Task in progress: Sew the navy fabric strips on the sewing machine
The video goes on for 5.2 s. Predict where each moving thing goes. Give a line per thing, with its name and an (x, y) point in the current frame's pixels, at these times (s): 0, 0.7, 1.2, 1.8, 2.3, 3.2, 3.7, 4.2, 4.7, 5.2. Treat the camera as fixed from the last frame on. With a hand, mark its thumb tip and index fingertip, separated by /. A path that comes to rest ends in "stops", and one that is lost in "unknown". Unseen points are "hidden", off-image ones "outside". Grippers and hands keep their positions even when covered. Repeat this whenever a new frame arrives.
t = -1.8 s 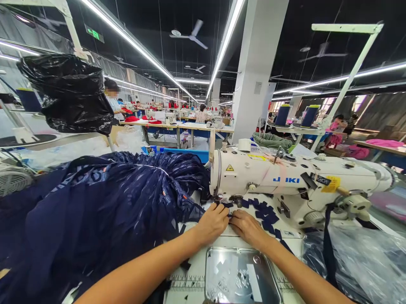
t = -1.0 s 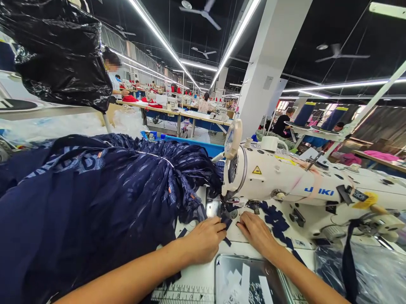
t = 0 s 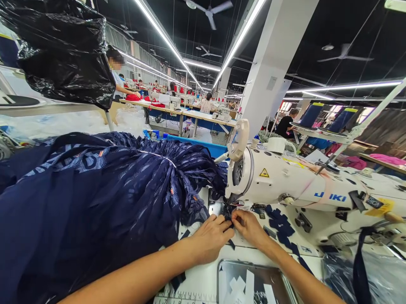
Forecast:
navy fabric strip: (228, 218) (226, 212) (226, 211) (227, 208) (224, 213) stops
left hand: (217, 240)/(228, 240) (226, 234)/(232, 229) (228, 234)/(232, 228) (228, 225)/(233, 220) (213, 217)/(222, 219) (217, 229)/(228, 224) (217, 226)/(228, 222) (214, 220)/(227, 217) (215, 213)/(215, 211) (216, 211)/(220, 207)
right hand: (234, 219)/(233, 225) (240, 222)/(228, 216) (242, 222)/(228, 214) (241, 220)/(230, 210) (236, 223)/(229, 220) (236, 225)/(228, 223) (236, 223)/(229, 223) (235, 224)/(228, 217) unknown

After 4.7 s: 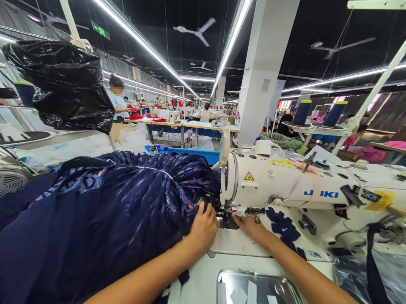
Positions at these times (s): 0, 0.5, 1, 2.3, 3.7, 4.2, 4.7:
navy fabric strip: (226, 222) (226, 221) (227, 221) (199, 209) hidden hidden hidden
navy fabric strip: hidden hidden hidden (205, 282) (229, 226) (229, 231) (227, 226)
left hand: (214, 221)/(215, 220) (215, 220)/(219, 215) (217, 217)/(220, 213) (195, 271)/(191, 284) (221, 241)/(230, 245) (222, 255)/(230, 251) (223, 253)/(229, 250)

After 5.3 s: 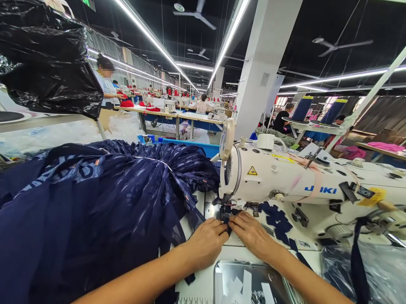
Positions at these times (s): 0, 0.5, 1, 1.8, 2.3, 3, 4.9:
navy fabric strip: (225, 221) (224, 213) stops
left hand: (219, 242)/(227, 239) (221, 234)/(224, 232) (223, 229)/(226, 227) (215, 228)/(223, 227) (213, 222)/(222, 221) (208, 231)/(222, 225) (212, 213)/(216, 205)
right hand: (235, 227)/(227, 227) (236, 221)/(226, 218) (238, 220)/(225, 215) (233, 220)/(226, 217) (231, 223)/(224, 223) (231, 225)/(223, 222) unknown

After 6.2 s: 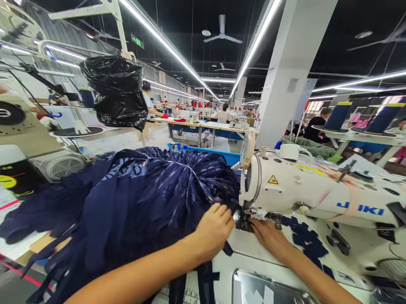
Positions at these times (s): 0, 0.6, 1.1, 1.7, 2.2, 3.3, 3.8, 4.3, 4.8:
navy fabric strip: (244, 224) (211, 209) (221, 190) hidden hidden hidden hidden hidden hidden
navy fabric strip: hidden (187, 225) (216, 195) (219, 211) (252, 218) (244, 224) (246, 228) (245, 222) (245, 219)
left hand: (228, 225)/(230, 219) (190, 252)/(188, 258) (219, 212)/(219, 219) (249, 245)/(242, 248) (242, 236)/(249, 241) (240, 251)/(246, 249) (236, 247)/(245, 249) (241, 241)/(248, 240) (242, 237)/(248, 235)
right hand: (254, 225)/(247, 220) (216, 223)/(211, 212) (222, 189)/(220, 186) (294, 219)/(290, 222) (267, 230)/(262, 232) (251, 228)/(252, 234) (254, 234)/(247, 234) (259, 230)/(246, 224) (262, 229)/(246, 220)

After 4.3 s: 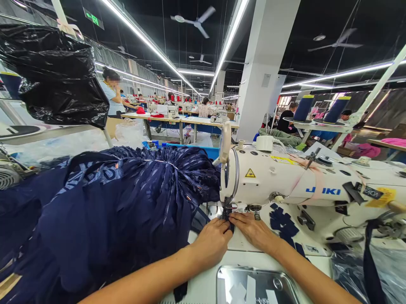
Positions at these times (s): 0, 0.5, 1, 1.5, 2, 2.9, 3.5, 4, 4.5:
left hand: (223, 240)/(230, 237) (224, 235)/(231, 231) (223, 234)/(231, 231) (215, 223)/(225, 222) (214, 228)/(226, 226) (212, 228)/(226, 225) (209, 219)/(225, 218) (213, 217)/(217, 210) (213, 218)/(221, 210)
right hand: (240, 224)/(228, 220) (243, 223)/(228, 217) (239, 221)/(228, 217) (234, 226)/(227, 223) (234, 227)/(226, 225) (233, 227)/(227, 225) (236, 217)/(228, 215) (234, 215)/(229, 214) (232, 217)/(229, 216)

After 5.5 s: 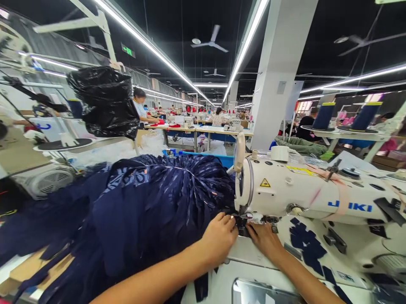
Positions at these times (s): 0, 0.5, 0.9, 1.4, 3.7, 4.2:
navy fabric strip: (242, 227) (238, 227) (198, 230) (213, 214) hidden hidden
navy fabric strip: hidden (192, 207) (185, 226) (186, 237) hidden hidden
left hand: (232, 235)/(233, 231) (197, 228)/(198, 231) (187, 240)/(177, 246) (191, 274)/(179, 282) (237, 267)/(234, 266) unknown
right hand: (249, 225)/(244, 225) (251, 228)/(245, 225) (202, 236)/(196, 228) (217, 215)/(212, 213) unknown

